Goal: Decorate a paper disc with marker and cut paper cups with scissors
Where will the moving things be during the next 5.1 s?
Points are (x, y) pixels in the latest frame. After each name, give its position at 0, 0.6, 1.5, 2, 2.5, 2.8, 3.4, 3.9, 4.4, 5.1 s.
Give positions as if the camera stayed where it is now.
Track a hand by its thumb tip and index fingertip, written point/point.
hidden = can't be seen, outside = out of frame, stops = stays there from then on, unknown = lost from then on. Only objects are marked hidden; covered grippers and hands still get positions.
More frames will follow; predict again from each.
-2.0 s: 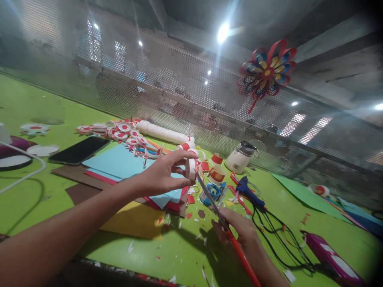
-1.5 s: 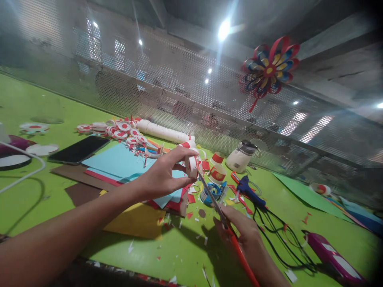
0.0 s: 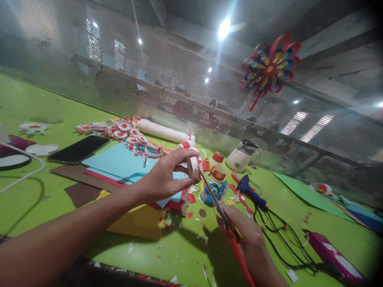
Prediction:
red and yellow handled scissors: (227, 224) (227, 224) (227, 223) (228, 224) (228, 224) (230, 223) (231, 228) (228, 232) stops
white paper cup base: (193, 167) (193, 168) (192, 168) (192, 168) (192, 166) (192, 162) (186, 158) (186, 170) (184, 177) (184, 178)
left hand: (196, 182)/(202, 157) (196, 181)/(201, 157) (193, 180)/(201, 156) (193, 180)/(199, 155) (197, 179)/(198, 158) (196, 175)/(198, 156) (181, 149)/(197, 154) (188, 158)/(196, 174) (190, 166)/(196, 182) (190, 167)/(192, 183)
right hand: (218, 225)/(214, 206) (219, 225)/(214, 209) (219, 222)/(216, 204) (220, 224)/(216, 206) (220, 219)/(212, 211) (219, 221)/(213, 213) (222, 236)/(211, 224) (229, 249)/(217, 230) (233, 250)/(216, 235) (233, 250)/(219, 234)

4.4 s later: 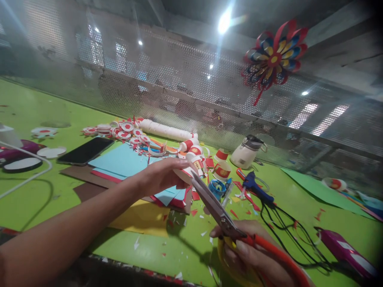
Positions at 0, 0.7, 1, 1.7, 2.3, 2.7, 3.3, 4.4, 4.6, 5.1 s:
red and yellow handled scissors: (232, 231) (232, 232) (232, 230) (234, 227) (240, 220) (235, 225) (233, 232) stops
white paper cup base: (186, 175) (185, 176) (184, 176) (184, 173) (188, 166) (185, 173) stops
left hand: (191, 163)/(198, 180) (191, 164)/(194, 181) (191, 163)/(193, 180) (194, 160)/(192, 176) (187, 157)/(200, 163) (188, 156)/(198, 178) (188, 159)/(191, 175) (188, 161)/(195, 177) (188, 162)/(194, 177) (191, 163)/(198, 177)
right hand: (238, 248)/(220, 232) (238, 247)/(224, 231) (237, 249)/(224, 232) (233, 245)/(222, 231) (237, 236)/(222, 219) (241, 247)/(221, 227) (244, 250)/(222, 239) (249, 246)/(226, 238) (247, 245)/(228, 238) (240, 246)/(224, 235)

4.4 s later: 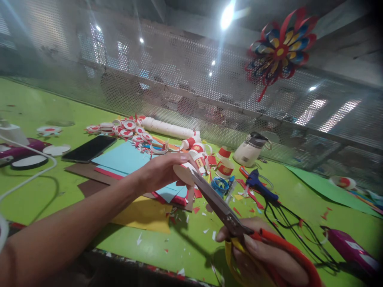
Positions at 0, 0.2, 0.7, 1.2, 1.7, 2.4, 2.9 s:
right hand: (252, 244)/(229, 236) (250, 243)/(230, 235) (243, 243)/(226, 232) (244, 246)/(228, 232) (240, 246)/(221, 234) (239, 243)/(224, 232) (238, 241)/(225, 235)

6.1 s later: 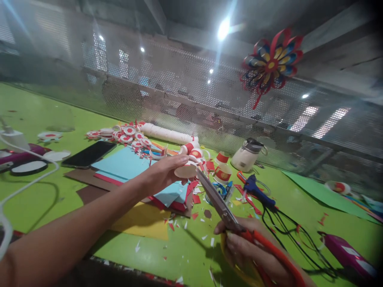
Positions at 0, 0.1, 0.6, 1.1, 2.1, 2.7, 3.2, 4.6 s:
white paper cup base: (186, 170) (188, 168) (194, 166) stops
left hand: (190, 160)/(197, 165) (190, 161)/(199, 161) (194, 168)/(202, 162) (195, 169)/(203, 162) (195, 169)/(203, 163) (196, 170)/(202, 164) (194, 168)/(199, 164) (197, 175)/(200, 161)
right hand: (234, 240)/(221, 231) (230, 236)/(218, 227) (219, 232)/(212, 222) (218, 230)/(211, 221) (222, 234)/(212, 225) (222, 235)/(212, 228) (222, 232)/(213, 231) (224, 227)/(215, 221)

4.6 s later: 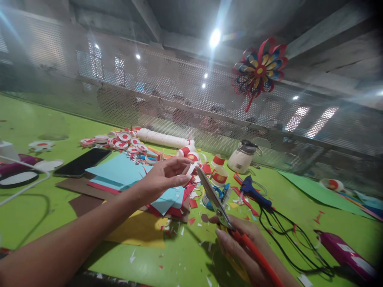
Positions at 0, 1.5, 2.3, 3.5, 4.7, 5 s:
right hand: (220, 231)/(211, 225) (224, 226)/(215, 211) (228, 226)/(219, 206) (231, 231)/(220, 208) (229, 230)/(218, 208) (228, 231)/(217, 209)

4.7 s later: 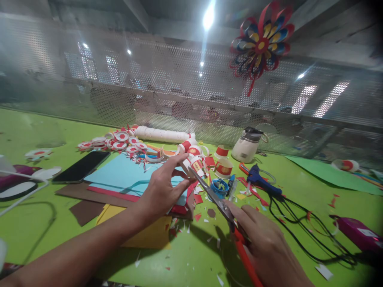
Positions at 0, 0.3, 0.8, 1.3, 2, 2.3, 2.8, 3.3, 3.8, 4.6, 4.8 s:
red and yellow handled scissors: (232, 221) (231, 220) (231, 220) (232, 221) (245, 222) (247, 227) (244, 227) (247, 233) (242, 238) (239, 234) (240, 234)
white paper cup base: (187, 171) (187, 171) (188, 172) (189, 171) (190, 169) (189, 173) (184, 177) (180, 184) stops
left hand: (192, 178)/(191, 157) (189, 178)/(190, 157) (192, 179)/(193, 159) (193, 181)/(193, 159) (194, 181)/(197, 158) (190, 178)/(200, 159) (180, 168)/(199, 177) (178, 166)/(189, 188) (179, 170)/(189, 188) (177, 173)/(189, 184) (177, 172)/(189, 183)
right hand: (238, 226)/(224, 204) (236, 227)/(223, 204) (238, 224)/(225, 204) (237, 222)/(224, 204) (232, 222)/(223, 215) (235, 233)/(222, 220) (240, 243)/(225, 226) (250, 256)/(236, 236) (250, 254)/(235, 242) (248, 244)/(231, 252) (247, 247)/(232, 249)

